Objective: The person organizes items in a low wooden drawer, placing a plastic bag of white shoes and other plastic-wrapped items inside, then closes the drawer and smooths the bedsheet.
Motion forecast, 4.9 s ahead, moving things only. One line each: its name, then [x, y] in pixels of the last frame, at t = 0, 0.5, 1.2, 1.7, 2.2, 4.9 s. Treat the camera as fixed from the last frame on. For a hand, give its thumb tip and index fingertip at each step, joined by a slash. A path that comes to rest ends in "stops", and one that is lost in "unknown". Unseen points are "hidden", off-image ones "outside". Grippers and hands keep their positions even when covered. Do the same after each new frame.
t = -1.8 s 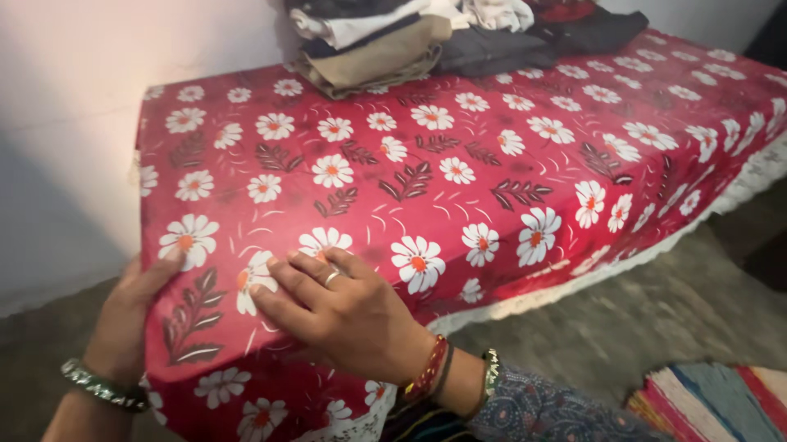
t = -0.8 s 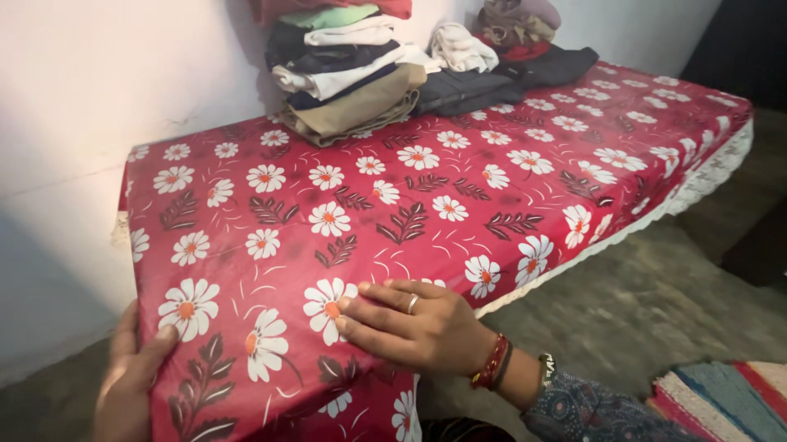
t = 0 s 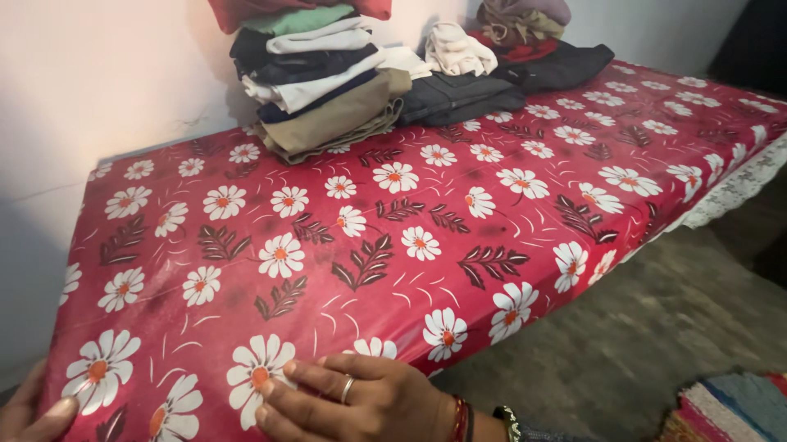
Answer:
red floral sheet with lace trim: [393, 252] [399, 265] [394, 271] [402, 286] [407, 283] [501, 207]
left hand: [67, 399]/[69, 351] [28, 424]/[32, 375] outside/[213, 400] outside/[204, 417] outside/[207, 413] unknown
right hand: [296, 415]/[275, 408] [284, 421]/[250, 426] [347, 420]/[311, 391] [490, 350]/[458, 312] [479, 354]/[450, 311] [598, 221]/[593, 213]

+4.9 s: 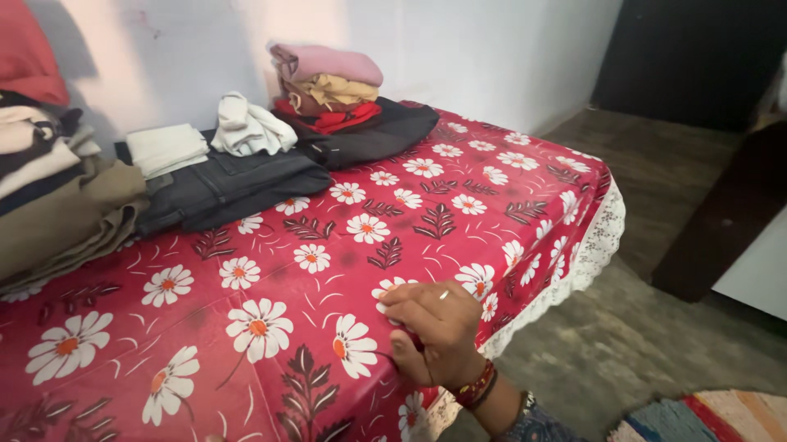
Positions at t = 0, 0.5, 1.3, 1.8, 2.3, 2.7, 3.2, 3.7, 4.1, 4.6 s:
red floral sheet with lace trim: [264, 325] [242, 343] [117, 401] [59, 401] [87, 406] [50, 417] [136, 370] [126, 402] [131, 378] [94, 404]
right hand: [387, 328]/[391, 312] [402, 320]/[402, 320] outside outside outside outside outside/[92, 373] [234, 366]/[237, 290] [248, 343]/[279, 297] [215, 330]/[245, 284]

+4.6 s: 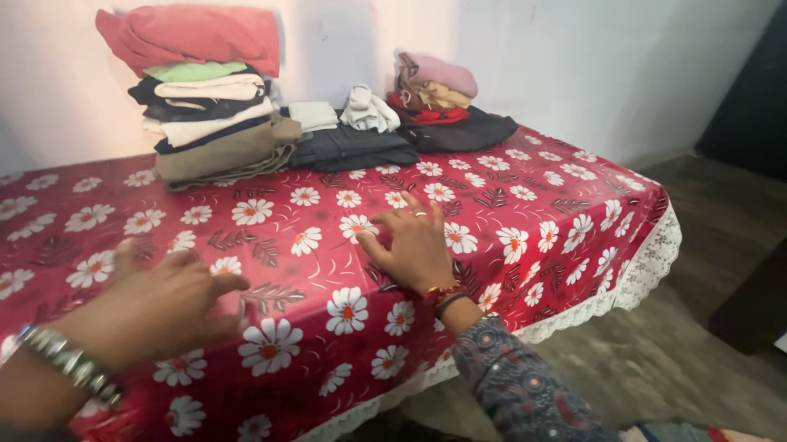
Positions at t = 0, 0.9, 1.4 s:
red floral sheet with lace trim: [301, 252] [432, 202] [432, 209]
left hand: [243, 322]/[239, 289] [385, 241]/[384, 231] [414, 196]/[426, 183]
right hand: [360, 237]/[376, 222] [392, 244]/[403, 219] [407, 237]/[416, 226]

